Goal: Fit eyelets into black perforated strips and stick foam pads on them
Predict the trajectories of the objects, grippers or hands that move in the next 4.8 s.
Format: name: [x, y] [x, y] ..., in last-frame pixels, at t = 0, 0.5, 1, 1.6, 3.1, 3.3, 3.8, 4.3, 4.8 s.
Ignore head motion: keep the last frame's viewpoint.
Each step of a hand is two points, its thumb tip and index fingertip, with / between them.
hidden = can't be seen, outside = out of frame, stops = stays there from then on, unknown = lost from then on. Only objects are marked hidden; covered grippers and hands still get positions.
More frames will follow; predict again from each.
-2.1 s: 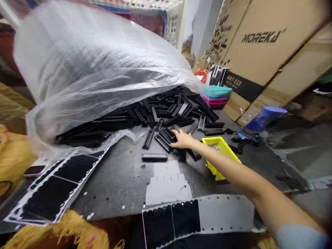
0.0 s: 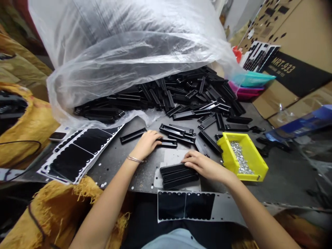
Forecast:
black perforated strip: [181, 183] [181, 183] [181, 186] [184, 179] [186, 177] [184, 177] [178, 178] stops
black perforated strip: [180, 178] [180, 178] [180, 182] [184, 173] [187, 171] [185, 170] [179, 172] stops
black perforated strip: [178, 172] [180, 171] [180, 171] [183, 168] [184, 165] [183, 165] [178, 167] [182, 164] [179, 166]
black perforated strip: [175, 168] [178, 165] [179, 164] [183, 163] [184, 159] [181, 159] [178, 160] stops
black perforated strip: [167, 143] [164, 148] [176, 158] [181, 160] [182, 155] [181, 154] stops
black strip with shiny channel: [200, 147] [200, 147] [200, 147] [201, 147] [173, 146] stops
pinch of silver eyelets: hidden hidden hidden hidden [237, 153] [229, 151] [179, 162] [179, 164] [179, 164]
left hand: [160, 141]/[164, 140] [159, 148]/[165, 143] [173, 154]/[176, 157] [179, 185]/[182, 160] [182, 181]/[180, 149] [181, 185]/[170, 149] [180, 182]/[169, 151] [174, 171]/[175, 154] [166, 157]/[168, 156]
right hand: [186, 163]/[182, 165] [204, 174]/[197, 171] [195, 188]/[191, 184] [205, 150]/[204, 149] [239, 155]/[236, 155] [227, 152]/[224, 152] [182, 170]/[177, 166] [251, 154]/[249, 147] [191, 166]/[188, 150]

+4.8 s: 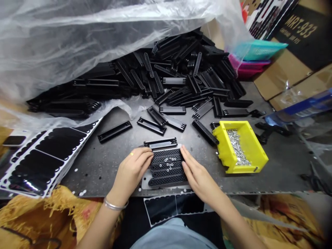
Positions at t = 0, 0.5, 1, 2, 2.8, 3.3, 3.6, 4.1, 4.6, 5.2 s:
left hand: [153, 158]/[155, 156] [147, 164]/[152, 156] [160, 166]/[167, 163] [149, 164]/[151, 163] [144, 171]/[152, 164] [158, 172]/[164, 169] [152, 171]/[156, 169] [150, 177]/[158, 170] [166, 191]/[158, 156] [169, 186]/[153, 148]
right hand: [182, 163]/[178, 146] [182, 154]/[178, 151] [174, 158]/[173, 158] [172, 159]/[170, 158] [191, 173]/[185, 167] [192, 172]/[187, 165] [186, 167]/[182, 163] [197, 175]/[189, 169] [194, 179]/[186, 170] [167, 175]/[166, 173]

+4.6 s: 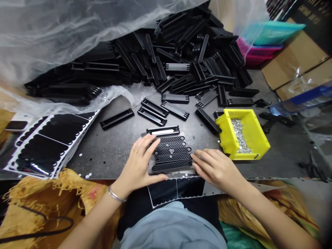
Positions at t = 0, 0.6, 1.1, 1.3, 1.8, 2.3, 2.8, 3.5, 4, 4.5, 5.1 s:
black perforated strip: [173, 158] [168, 160] [171, 158] [171, 158] [171, 158] [171, 158] [171, 158] [166, 159] [171, 159] stops
pinch of silver eyelets: [172, 151] [168, 150] [169, 150] [169, 150] [169, 150] [169, 150] [169, 150] [165, 149] [164, 151] hidden hidden
white backing sheet of black foam pads: [203, 187] [203, 187] [203, 187] [203, 187] [203, 187] [203, 187] [203, 187] [203, 187] [203, 187] [203, 187] [207, 193]
left hand: [167, 175]/[161, 142] [170, 171]/[155, 135] [166, 153]/[168, 153] [153, 159]/[156, 159] [152, 168]/[155, 164] [154, 170]/[155, 164] [155, 170]/[156, 161] [165, 169]/[149, 133] [161, 166]/[149, 133] [162, 166]/[148, 133] [171, 200]/[177, 192]
right hand: [195, 165]/[187, 156] [169, 160]/[168, 158] [192, 168]/[188, 164] [192, 169]/[187, 163] [193, 169]/[187, 164] [195, 170]/[187, 164] [182, 160]/[177, 155] [167, 155]/[165, 154] [157, 175]/[153, 170] [158, 171]/[154, 163] [248, 138]/[241, 136]

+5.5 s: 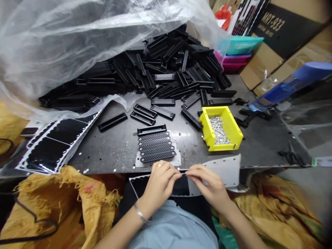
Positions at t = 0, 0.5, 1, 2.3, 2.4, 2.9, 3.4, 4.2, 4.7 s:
white backing sheet of black foam pads: [200, 177] [176, 175] [179, 173] [184, 172] [188, 173] [164, 171] [165, 171] [171, 171] [177, 170]
black foam pad: [186, 181] [209, 182] [152, 161] [158, 158] stops
black foam pad: hidden hidden hidden hidden hidden hidden hidden [194, 185] [151, 155]
left hand: [179, 173]/[182, 177] [163, 172]/[166, 171] [137, 161]/[140, 162] [156, 178]/[156, 175] [159, 176]/[163, 179] [148, 175]/[153, 176] [153, 176]/[158, 178] [158, 176]/[163, 172] [138, 155]/[141, 158]
right hand: [190, 176]/[182, 173] [206, 174]/[206, 171] [144, 163]/[141, 162] [171, 173]/[163, 168] [170, 176]/[160, 168] [179, 177]/[181, 178] [165, 185]/[164, 179] [190, 175]/[184, 167] [146, 157]/[143, 156]

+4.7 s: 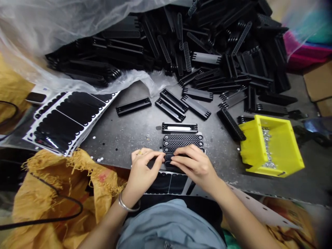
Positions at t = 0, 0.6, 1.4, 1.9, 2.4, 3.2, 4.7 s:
white backing sheet of black foam pads: [220, 196] [220, 196] [210, 196] [205, 192] [205, 192] [214, 195] [206, 191]
black foam pad: [175, 158] [181, 157] [184, 156] stops
black foam pad: hidden hidden [233, 212] [173, 151] [181, 150] stops
left hand: [161, 155]/[164, 158] [166, 153]/[163, 160] [173, 181]/[178, 183] [161, 147]/[163, 149] [163, 148]/[162, 153] [168, 174]/[170, 182] [160, 140]/[164, 143]
right hand: [174, 163]/[170, 160] [201, 157]/[196, 157] [242, 242]/[230, 218] [172, 155]/[168, 153] [195, 150]/[192, 149] [181, 193]/[177, 183] [170, 147]/[166, 144]

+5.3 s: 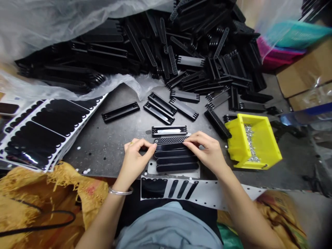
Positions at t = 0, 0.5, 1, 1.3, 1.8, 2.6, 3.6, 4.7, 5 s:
white backing sheet of black foam pads: [200, 192] [195, 192] [206, 197] [206, 202] [197, 197] [185, 196] stops
black foam pad: hidden hidden hidden [166, 201] [170, 199] [219, 207] [162, 145] [172, 144] [174, 144]
left hand: [155, 146]/[152, 152] [158, 182]/[151, 178] [160, 185]/[155, 194] [160, 189]/[159, 174] [156, 179]/[153, 167] [186, 185]/[178, 139] [153, 141]/[159, 143] [157, 141]/[158, 145] [157, 145]/[157, 139]
right hand: [188, 143]/[186, 144] [188, 182]/[181, 178] [167, 204]/[167, 189] [168, 203]/[167, 193] [166, 220]/[167, 208] [221, 216]/[223, 204] [165, 149]/[159, 149] [187, 143]/[183, 144] [201, 140]/[194, 134]

